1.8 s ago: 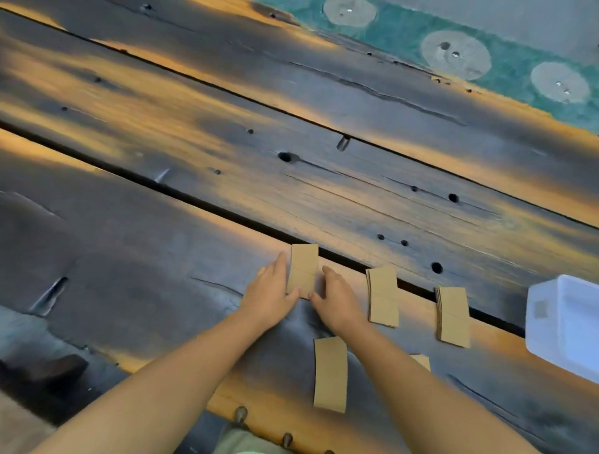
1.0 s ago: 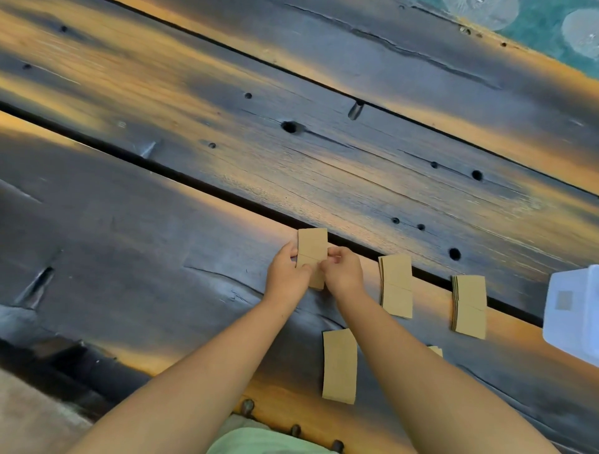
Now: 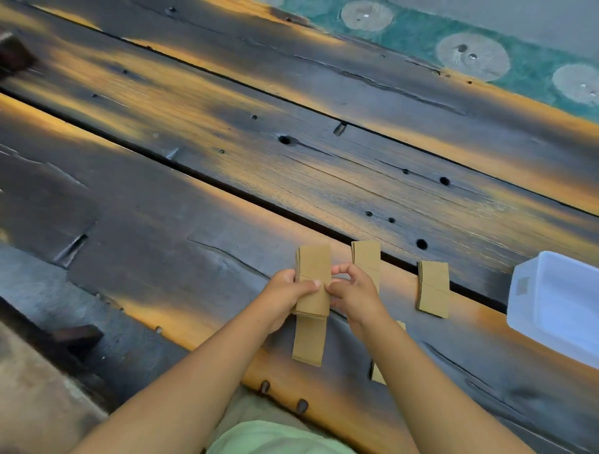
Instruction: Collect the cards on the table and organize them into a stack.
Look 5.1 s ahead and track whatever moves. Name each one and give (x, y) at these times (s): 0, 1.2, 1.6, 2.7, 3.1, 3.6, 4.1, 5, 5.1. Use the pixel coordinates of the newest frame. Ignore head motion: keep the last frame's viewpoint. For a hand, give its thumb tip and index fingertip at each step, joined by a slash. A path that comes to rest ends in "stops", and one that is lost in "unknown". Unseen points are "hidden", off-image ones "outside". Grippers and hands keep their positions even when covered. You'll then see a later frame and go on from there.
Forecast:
stack of brown cards: (314, 280) (271, 333) (272, 335) (300, 297) (320, 286) (334, 264) (335, 265) (340, 287) (339, 289)
stack of brown cards: (311, 337) (311, 337) (310, 332) (304, 294) hidden hidden hidden hidden hidden
stack of brown cards: (367, 262) (367, 262) (367, 262) (367, 262) (367, 262) (367, 264) (366, 272) (349, 287) (346, 290)
left hand: (317, 285)/(319, 277) (283, 332)/(287, 319) (282, 334)/(288, 323) (320, 293)/(316, 290) (338, 282)/(335, 276) (348, 258)/(348, 255) (349, 261)/(350, 258) (365, 279)/(359, 273) (365, 283)/(358, 277)
right hand: (328, 289)/(328, 277) (326, 342)/(331, 335) (321, 339)/(325, 336) (316, 300)/(305, 295) (329, 290)/(331, 280) (381, 272)/(386, 263) (379, 274)/(376, 273) (362, 292)/(359, 286) (358, 294)/(355, 288)

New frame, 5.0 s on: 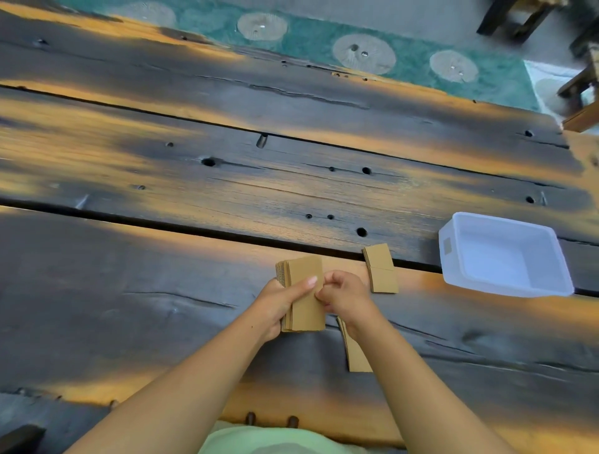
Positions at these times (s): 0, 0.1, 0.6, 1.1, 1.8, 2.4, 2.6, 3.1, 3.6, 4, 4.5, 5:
stack of brown cards: (298, 296) (297, 298) (313, 296) (347, 283) (360, 275) (361, 279) (358, 286) (341, 316) (331, 339) (327, 355) (323, 351) (329, 351)
stack of brown cards: (380, 268) (380, 268) (380, 268) (379, 267) (371, 274) (385, 276) (385, 275) (370, 306) (335, 329) hidden hidden hidden
left hand: (318, 281)/(311, 277) (318, 285)/(312, 281) (329, 286)/(328, 285) (358, 275)/(356, 275) (371, 267)/(366, 269) (375, 271)/(368, 271) (374, 278)/(362, 277) (358, 301)/(351, 298) (353, 326)/(344, 319) (338, 348)/(340, 342) (336, 343)/(322, 338) (339, 345)/(338, 342)
right hand: (319, 294)/(314, 289) (316, 297)/(312, 293) (329, 292)/(319, 282) (391, 281)/(384, 274) (391, 269)/(391, 260) (403, 273)/(403, 266) (404, 274)/(401, 267) (386, 307)/(384, 301) (349, 333)/(341, 328) (338, 348)/(331, 356) (378, 340)/(373, 334) (368, 340)/(367, 343)

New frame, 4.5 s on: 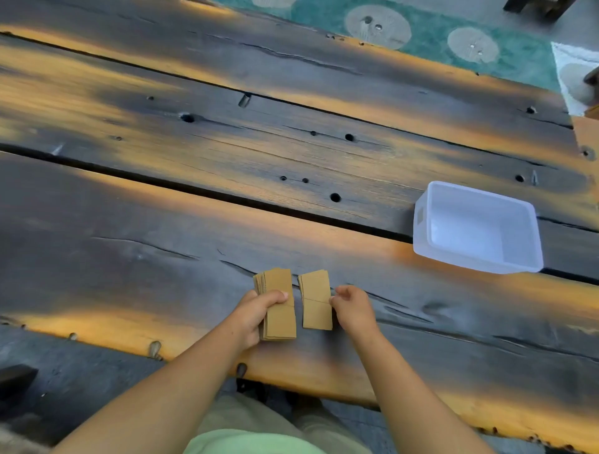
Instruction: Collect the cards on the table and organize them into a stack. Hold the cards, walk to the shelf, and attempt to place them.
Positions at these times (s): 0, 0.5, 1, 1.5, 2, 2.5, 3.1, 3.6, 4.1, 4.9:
stack of brown cards: (277, 304) (284, 305) (275, 295) (281, 287) (271, 265) (265, 247) (358, 245) (389, 241) outside hidden
stack of brown cards: (315, 300) (318, 301) (313, 284) (292, 282) hidden hidden hidden hidden hidden hidden
left hand: (289, 296)/(280, 294) (294, 300)/(295, 299) (285, 289)/(282, 284) (292, 272)/(297, 270) (274, 261)/(285, 253) (267, 246)/(276, 227) (339, 216)/(330, 206) (382, 227)/(368, 187) outside unknown
right hand: (334, 298)/(332, 294) (327, 299)/(326, 303) (322, 283)/(320, 282) (296, 280)/(299, 283) (285, 266)/(291, 277) (276, 263)/(272, 246) (369, 253)/(370, 231) (409, 238)/(409, 218) outside unknown

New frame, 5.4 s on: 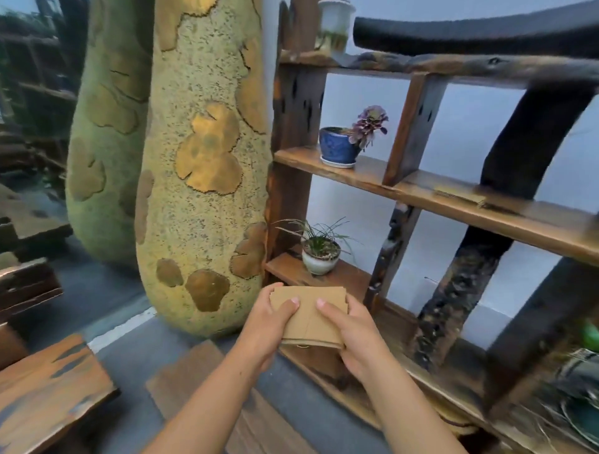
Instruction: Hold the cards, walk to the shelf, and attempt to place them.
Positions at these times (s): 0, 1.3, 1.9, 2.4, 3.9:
stack of brown cards: (310, 315) (461, 199) (468, 179) (466, 186) (502, 220)
left hand: (296, 301)/(289, 285) (452, 187)/(448, 183) (460, 171)/(453, 171) (458, 180)/(442, 185) (493, 210)/(493, 216)
right hand: (315, 304)/(319, 296) (466, 197)/(471, 197) (473, 173)/(483, 183) (470, 183)/(485, 196) (509, 216)/(522, 221)

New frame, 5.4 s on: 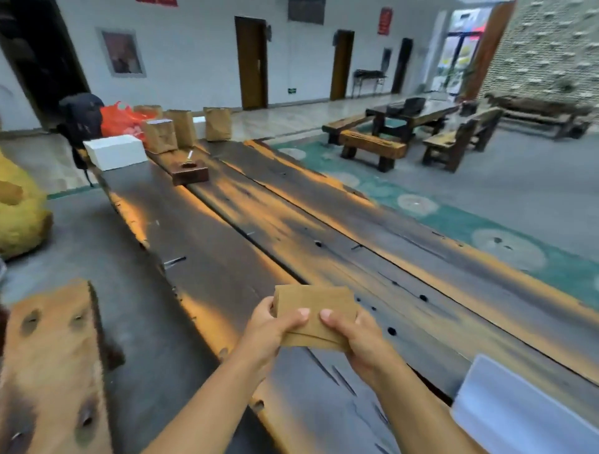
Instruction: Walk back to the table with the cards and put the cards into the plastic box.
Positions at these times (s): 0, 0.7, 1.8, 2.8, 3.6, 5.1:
stack of brown cards: (315, 316) (460, 381) outside (597, 420) (581, 421) (581, 413)
left hand: (307, 313)/(295, 299) (454, 375)/(444, 357) outside outside outside (570, 394)/(555, 374)
right hand: (322, 316)/(320, 301) (471, 384)/(474, 378) outside outside/(598, 384) outside outside

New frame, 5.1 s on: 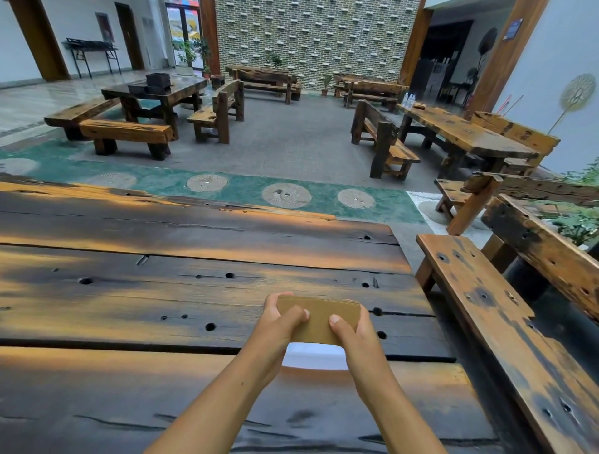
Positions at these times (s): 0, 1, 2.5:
left hand: (306, 314)/(300, 300) (319, 324)/(314, 319) (311, 310)/(300, 314)
right hand: (331, 316)/(334, 302) (336, 323)/(340, 318) (326, 311)/(333, 319)

